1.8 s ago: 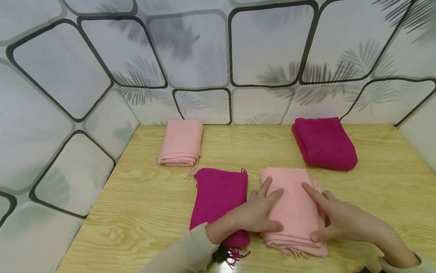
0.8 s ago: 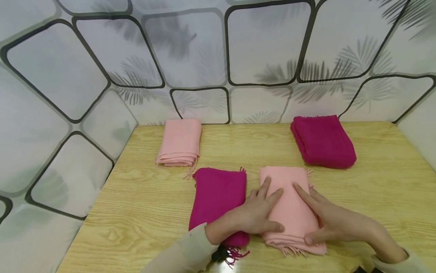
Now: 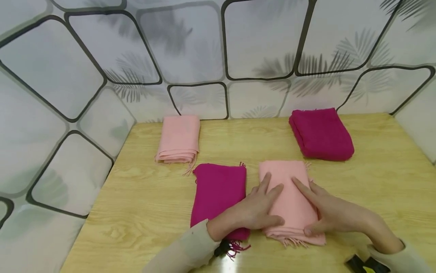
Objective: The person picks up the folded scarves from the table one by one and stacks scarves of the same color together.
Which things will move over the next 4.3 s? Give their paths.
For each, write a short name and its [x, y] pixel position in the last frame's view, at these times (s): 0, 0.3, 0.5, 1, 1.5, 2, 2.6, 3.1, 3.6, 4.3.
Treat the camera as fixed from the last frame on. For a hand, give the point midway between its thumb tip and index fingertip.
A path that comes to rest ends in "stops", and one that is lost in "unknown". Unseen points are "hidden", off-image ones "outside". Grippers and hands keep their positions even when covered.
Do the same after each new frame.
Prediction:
left hand: [283, 201] [282, 201] [270, 194] [214, 154] [174, 137] [162, 129] [164, 130] [170, 133] [173, 134] [176, 134]
right hand: [295, 201] [297, 203] [299, 203] [282, 182] [245, 148] [218, 134] [211, 128] [197, 125] [193, 135] [190, 136]

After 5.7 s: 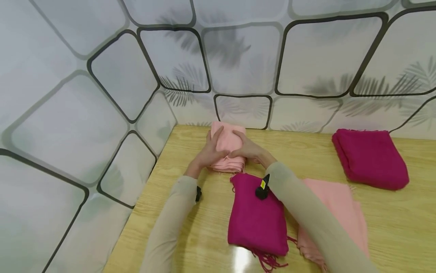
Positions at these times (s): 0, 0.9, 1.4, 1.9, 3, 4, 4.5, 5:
folded light pink scarf: [227, 146] [227, 150] [228, 149] [229, 150] [242, 150] [255, 151] [261, 152] [267, 152]
left hand: [226, 139] [230, 147] [230, 146] [232, 147] [245, 147] [257, 148] unknown
right hand: [230, 143] [230, 145] [231, 145] [232, 145] [244, 146] [257, 146] [264, 147] [270, 146]

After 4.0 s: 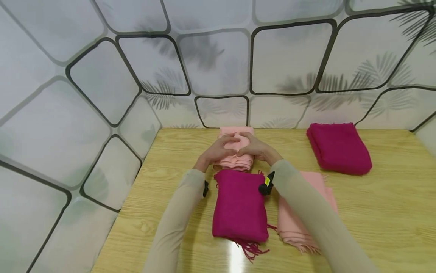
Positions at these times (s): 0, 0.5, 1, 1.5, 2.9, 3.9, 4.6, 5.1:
folded light pink scarf: [236, 149] [242, 149] [248, 148] [253, 149] [264, 148] [281, 149] [284, 148] [288, 146]
right hand: [238, 144] [244, 144] [250, 143] [256, 143] [263, 143] [282, 143] [285, 143] [291, 138]

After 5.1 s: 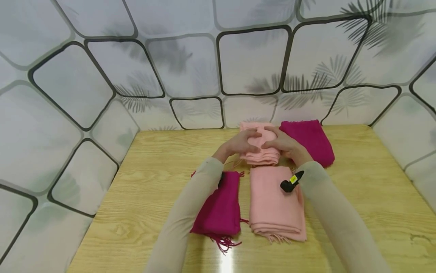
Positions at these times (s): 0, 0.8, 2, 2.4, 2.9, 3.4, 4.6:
folded light pink scarf: [260, 143] [264, 143] [278, 169] [280, 179] [279, 191] [278, 194] [277, 194]
left hand: [261, 142] [265, 143] [276, 169] [279, 181] [276, 191] [278, 196] [277, 198]
right hand: [263, 136] [268, 135] [283, 161] [286, 171] [283, 182] [284, 188] [281, 188]

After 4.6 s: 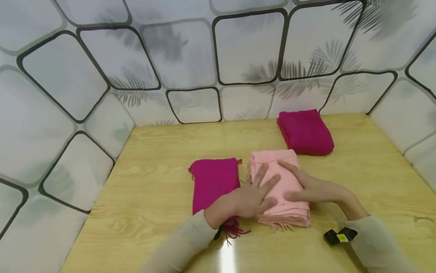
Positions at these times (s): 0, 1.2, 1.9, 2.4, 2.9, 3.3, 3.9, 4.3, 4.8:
left hand: [277, 186] [277, 188] [277, 188] [277, 188] [277, 189] [277, 188] [272, 192] [262, 181] [268, 150]
right hand: [281, 177] [281, 178] [281, 178] [281, 178] [281, 178] [281, 178] [286, 178] [295, 174] [298, 151]

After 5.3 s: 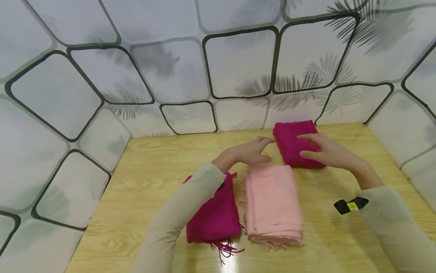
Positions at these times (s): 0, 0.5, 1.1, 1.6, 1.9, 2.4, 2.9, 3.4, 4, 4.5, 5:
folded magenta scarf: [299, 143] [299, 143] [299, 145] [294, 146] [292, 147] [287, 147] [285, 146] [285, 148] [284, 139] [276, 136] [261, 138]
left hand: [273, 149] [286, 149] [288, 148] [288, 149] [288, 150] [286, 148] [283, 147] [284, 150] [283, 139] [274, 135] [260, 137]
right hand: [299, 147] [307, 142] [302, 146] [296, 146] [294, 146] [288, 146] [289, 140] [287, 144] [286, 133] [279, 129] [265, 132]

